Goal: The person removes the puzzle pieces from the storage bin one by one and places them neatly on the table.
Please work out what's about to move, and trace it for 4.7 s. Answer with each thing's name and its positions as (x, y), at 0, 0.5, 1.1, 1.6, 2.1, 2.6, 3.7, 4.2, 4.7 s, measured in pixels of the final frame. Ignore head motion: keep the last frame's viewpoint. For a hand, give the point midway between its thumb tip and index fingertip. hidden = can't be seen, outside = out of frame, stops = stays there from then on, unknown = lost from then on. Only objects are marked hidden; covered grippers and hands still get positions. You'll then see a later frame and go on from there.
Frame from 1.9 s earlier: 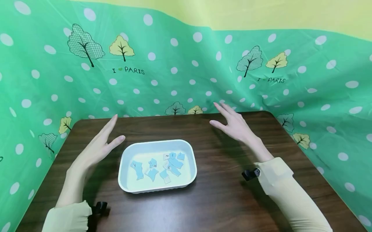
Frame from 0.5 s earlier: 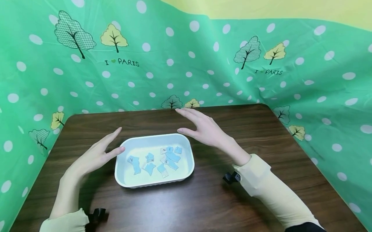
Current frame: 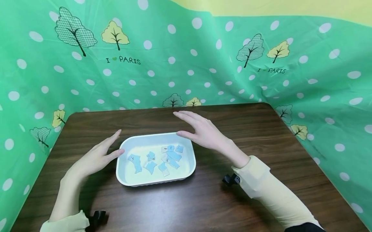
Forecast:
left hand: (127, 140) (128, 146) stops
right hand: (180, 124) (179, 126) (177, 130) (175, 136) (172, 145) (171, 153) (172, 161) stops

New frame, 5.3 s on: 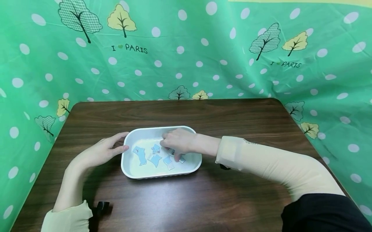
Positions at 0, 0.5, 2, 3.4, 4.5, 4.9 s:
long blue paper piece with white end: (173, 154) (177, 154) (217, 133) (216, 138) stops
right hand: (178, 157) (177, 150) (222, 126) (218, 131) (195, 126) (184, 135)

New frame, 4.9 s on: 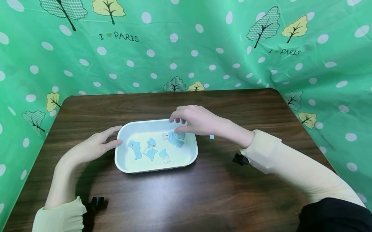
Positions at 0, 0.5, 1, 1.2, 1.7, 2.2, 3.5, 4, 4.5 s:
short blue and white paper piece: (164, 156) (164, 156) (164, 156) (164, 156) hidden hidden (164, 157) (167, 149) (179, 130)
right hand: (178, 129) (169, 147) (167, 155) (167, 157) (168, 156) (169, 156) (168, 157) (170, 146) (185, 124)

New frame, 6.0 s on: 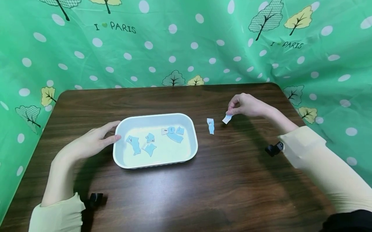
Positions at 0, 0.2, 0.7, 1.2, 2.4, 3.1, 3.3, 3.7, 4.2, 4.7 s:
right hand: (235, 113) (233, 116) (230, 118) (229, 117) (212, 99) (192, 109) (187, 114) (180, 123) (178, 134) (176, 136)

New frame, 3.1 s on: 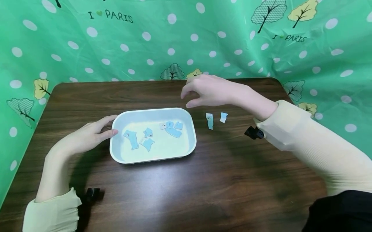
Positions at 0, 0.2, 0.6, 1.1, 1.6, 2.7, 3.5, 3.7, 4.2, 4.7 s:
right hand: (191, 104) (187, 109) (179, 119) (176, 130) (175, 131) (177, 130) (178, 134) (177, 134) (174, 132) (179, 124)

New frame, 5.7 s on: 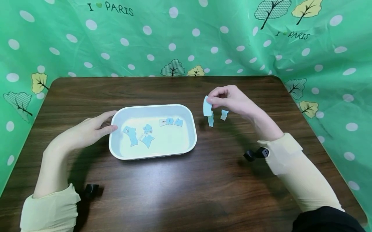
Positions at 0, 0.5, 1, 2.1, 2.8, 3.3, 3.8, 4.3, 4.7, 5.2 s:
wide plain blue paper piece: (208, 107) (231, 110) (242, 112) (241, 115) stops
right hand: (213, 102) (238, 106) (250, 109) (249, 112) (249, 109) (243, 102) (223, 99) (193, 105) (169, 118) (150, 132)

